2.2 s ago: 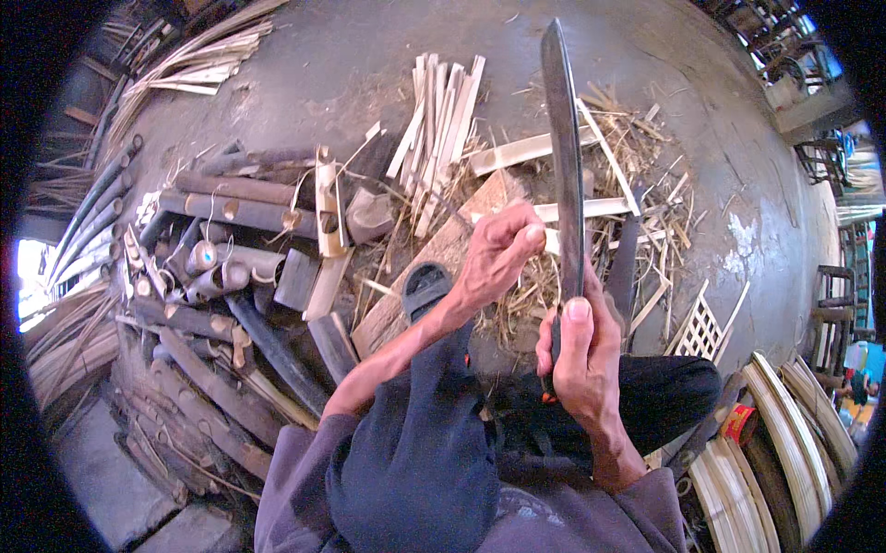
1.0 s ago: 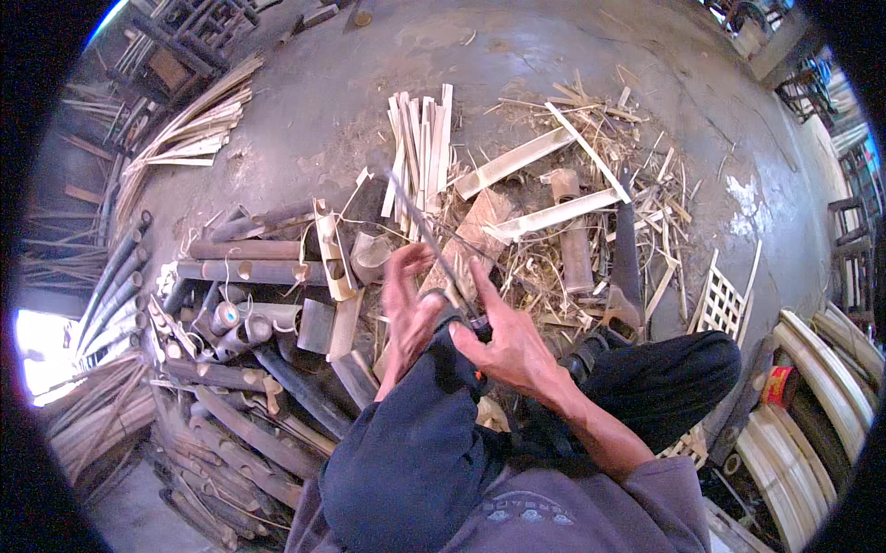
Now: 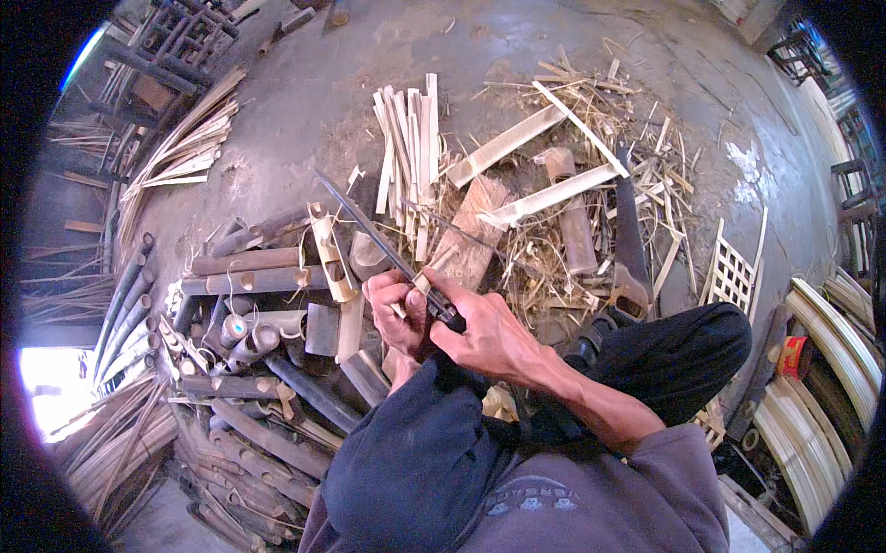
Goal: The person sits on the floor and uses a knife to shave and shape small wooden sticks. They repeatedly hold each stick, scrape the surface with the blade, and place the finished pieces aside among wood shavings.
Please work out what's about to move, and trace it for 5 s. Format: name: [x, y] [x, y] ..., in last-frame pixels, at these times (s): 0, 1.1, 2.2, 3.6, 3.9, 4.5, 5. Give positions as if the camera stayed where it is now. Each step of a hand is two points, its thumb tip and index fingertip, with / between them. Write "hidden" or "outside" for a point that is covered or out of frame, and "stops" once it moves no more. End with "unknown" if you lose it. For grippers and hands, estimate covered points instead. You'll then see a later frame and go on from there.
large knife with black handle: [390, 256] [451, 218] [432, 254] [457, 262] [465, 258] [489, 246] [463, 279]
split bamboo strip: [421, 282] [408, 261] [380, 234] [404, 224] [428, 199] [440, 173] [378, 244]
left hand: [416, 291]/[405, 289] [378, 261]/[385, 263] [401, 214]/[395, 222] [422, 202]/[419, 212] [448, 177]/[443, 194] [460, 153]/[450, 169] [360, 220]/[362, 225]
right hand: [442, 326]/[436, 267] [464, 271]/[459, 250] [451, 288]/[456, 286] [470, 288]/[477, 292] [477, 282]/[484, 279] [504, 275]/[510, 271] [472, 308]/[476, 307]

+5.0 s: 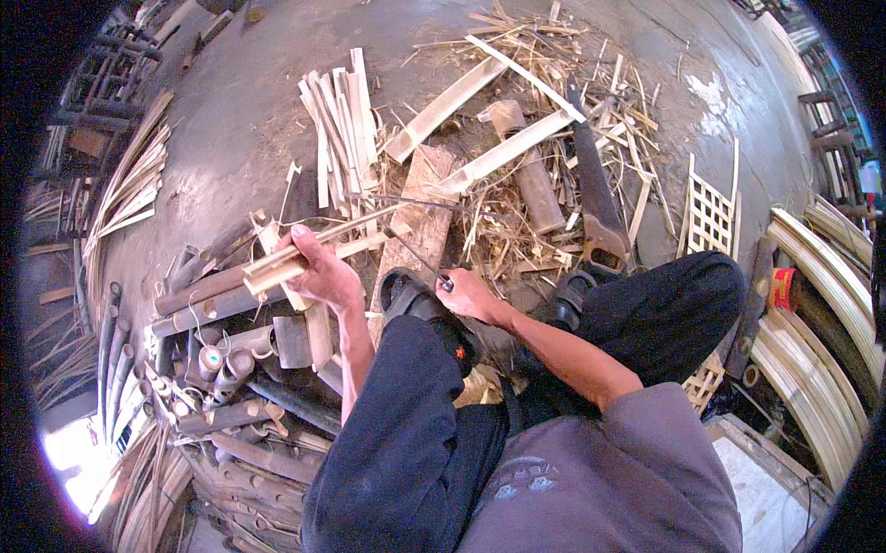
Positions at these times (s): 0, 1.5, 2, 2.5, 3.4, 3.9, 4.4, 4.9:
large knife with black handle: [422, 260] [464, 259] stops
split bamboo strip: [318, 249] [371, 241] [367, 256] [445, 241] [356, 289] [349, 274] [791, 192] [666, 285]
left hand: [294, 229]/[298, 232] [298, 223]/[309, 212] [307, 236]/[302, 222] [410, 217]/[414, 195] [280, 224]/[298, 215] [241, 189]/[256, 177] [498, 237]/[508, 225] [476, 274]/[481, 269]
right hand: [438, 287]/[442, 285] [447, 278]/[452, 289] [448, 290]/[458, 307] [369, 186]/[381, 161] [447, 328]/[459, 346] [443, 354]/[451, 333] [766, 272]/[762, 272] [659, 319]/[653, 322]

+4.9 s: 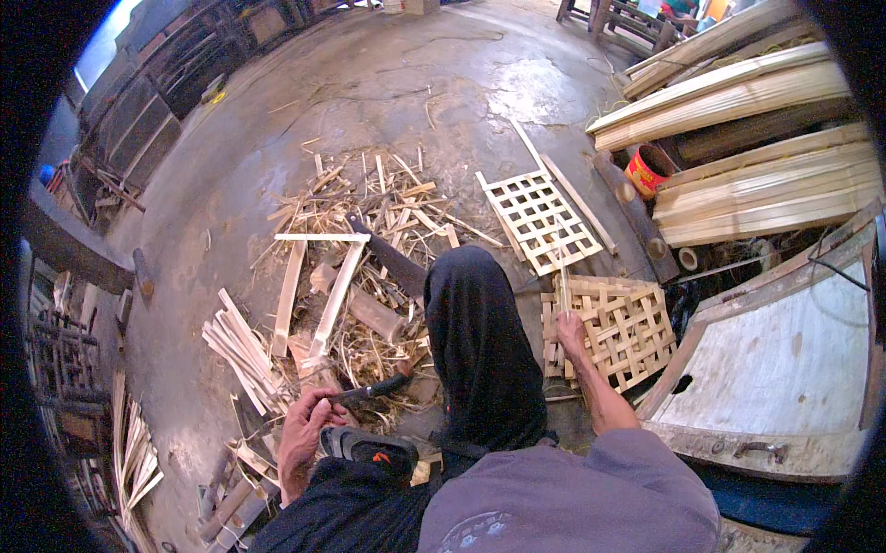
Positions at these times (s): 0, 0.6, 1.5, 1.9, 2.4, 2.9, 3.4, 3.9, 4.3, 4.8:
large knife with black handle: [364, 393] [364, 393] [364, 393] [364, 393] [364, 393] [358, 394] [353, 395] [333, 408] [284, 444] [287, 438]
split bamboo strip: [563, 276] [587, 172] stops
narrow bamboo strip with dark back: [323, 236] [323, 236] [323, 236] [323, 236] [333, 229] [256, 410] [244, 461] [258, 442] [269, 435] [263, 433]
left hand: [326, 400]/[335, 395] [329, 405]/[338, 398] [316, 436]/[316, 426] [326, 440]/[323, 431] [324, 443]/[321, 435] [192, 409]/[203, 397] [197, 479]/[201, 466] [203, 470]/[220, 460] [212, 472]/[236, 467] [212, 462]/[224, 455]
right hand: [560, 311]/[562, 317] [559, 178]/[564, 171] [338, 345]/[349, 354] [329, 368]/[350, 370] [388, 236]/[386, 230] [332, 395]/[326, 393] [391, 399]/[378, 373] [351, 424]/[350, 404] [323, 452]/[328, 439] [324, 450]/[332, 439]

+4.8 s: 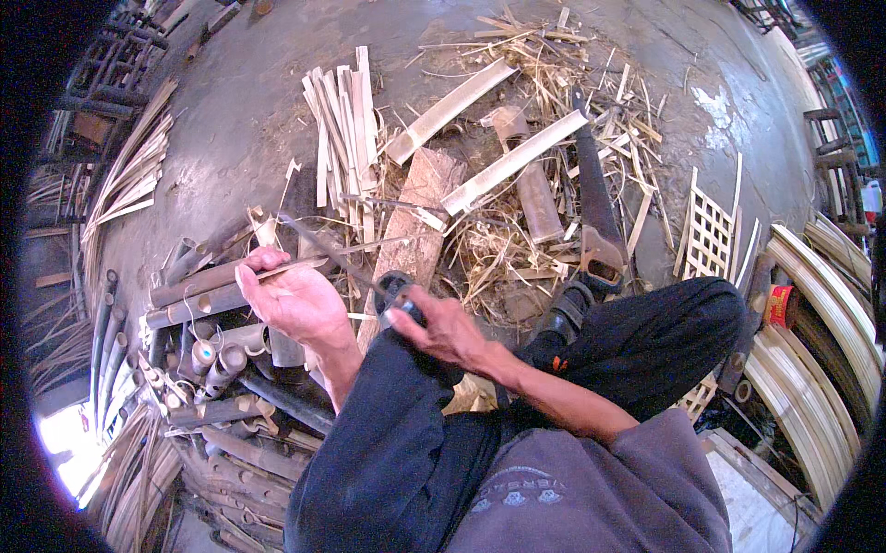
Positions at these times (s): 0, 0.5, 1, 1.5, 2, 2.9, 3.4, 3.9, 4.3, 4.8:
large knife with black handle: [354, 272] [438, 275] [339, 274] [368, 272] [438, 245] [444, 252] [363, 222] [407, 171] [496, 85] [520, 121]
narrow bamboo strip with dark back: [332, 254] [335, 245] [342, 257] [348, 256] [356, 250] [348, 247] [331, 231] [368, 263] [364, 275] [354, 282]
left hand: [235, 272]/[262, 269] [234, 265]/[261, 257] [251, 275]/[280, 275] [263, 272]/[292, 274] [278, 260]/[305, 266] [294, 239]/[307, 238] [334, 240]/[332, 222] [374, 304]/[380, 293] [369, 348]/[372, 320] [357, 364]/[373, 346]
right hand: [395, 317]/[407, 305] [443, 296]/[460, 296] [384, 321]/[394, 302] [401, 310]/[417, 301] [452, 276]/[467, 278] [457, 279]/[471, 280] [420, 239]/[423, 219] [450, 199]/[466, 188] [497, 134]/[508, 135] [525, 130]/[543, 128]

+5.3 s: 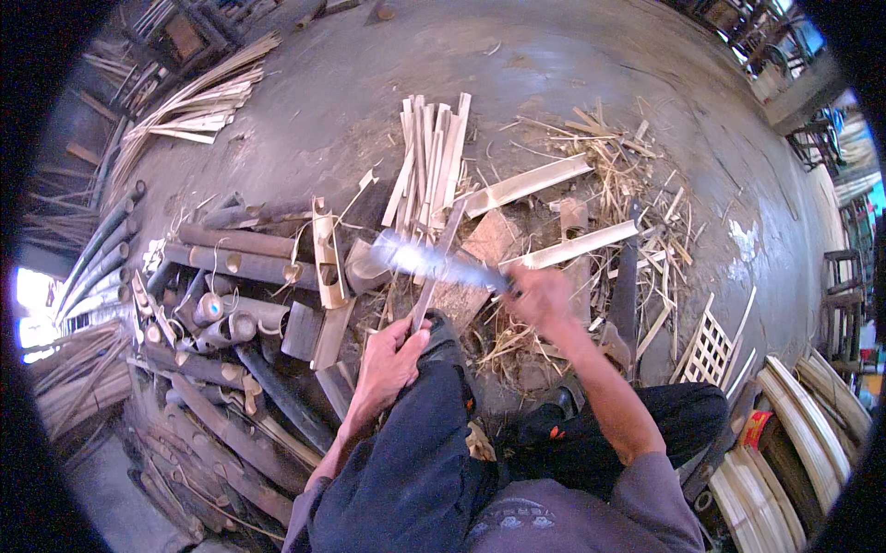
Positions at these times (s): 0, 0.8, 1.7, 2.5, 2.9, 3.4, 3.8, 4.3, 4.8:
large knife with black handle: [457, 270] [551, 181] [479, 247] [490, 274] [492, 270] [469, 249] [470, 256] [421, 283] [419, 321]
narrow bamboo strip with dark back: [429, 288] [314, 288] [428, 259] [471, 286] [475, 280] [472, 281] [470, 279] [426, 307] [403, 311]
left hand: [425, 335]/[429, 333] [349, 330]/[352, 316] [446, 268]/[441, 259] [476, 296]/[479, 272] [477, 291]/[478, 270] [478, 290]/[475, 275] [481, 293]/[480, 274] [413, 312]/[402, 296] [327, 313]/[350, 334]
right hand: [505, 295]/[513, 279] [544, 232]/[548, 238] [507, 301]/[489, 273] [519, 317]/[481, 313] [521, 312]/[486, 309] [496, 334]/[486, 282] [491, 337]/[484, 286] [451, 352]/[472, 298] [430, 359]/[432, 359]

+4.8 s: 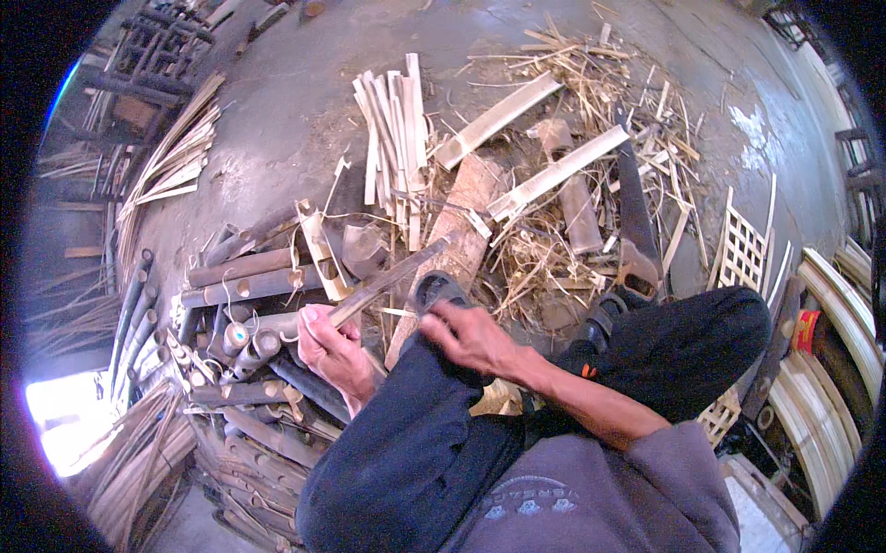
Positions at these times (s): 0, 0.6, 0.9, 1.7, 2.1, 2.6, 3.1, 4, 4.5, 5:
large knife with black handle: [413, 288] [453, 261] [459, 263] [490, 256] [482, 197] [474, 211] [479, 212] [471, 209] [456, 196] [454, 194]
narrow bamboo strip with dark back: [381, 283] [378, 294] [383, 291] [371, 264] [410, 211] [465, 220] [472, 217] [469, 220] [462, 219] [465, 231]
left hand: [307, 307]/[337, 320] [298, 325]/[330, 334] [302, 328]/[334, 340] [272, 304]/[316, 263] [384, 205]/[426, 212] [444, 213]/[478, 213] [453, 207]/[483, 213] [449, 213]/[482, 212] [430, 214]/[469, 218] [428, 197]/[465, 212]
right hand: [431, 323]/[437, 322] [473, 285]/[478, 293] [474, 297]/[483, 301] [502, 278]/[505, 284] [502, 263]/[495, 209] [509, 239]/[501, 310] [517, 241]/[502, 304] [495, 274]/[481, 228] [485, 280]/[473, 225] [484, 260]/[474, 212]

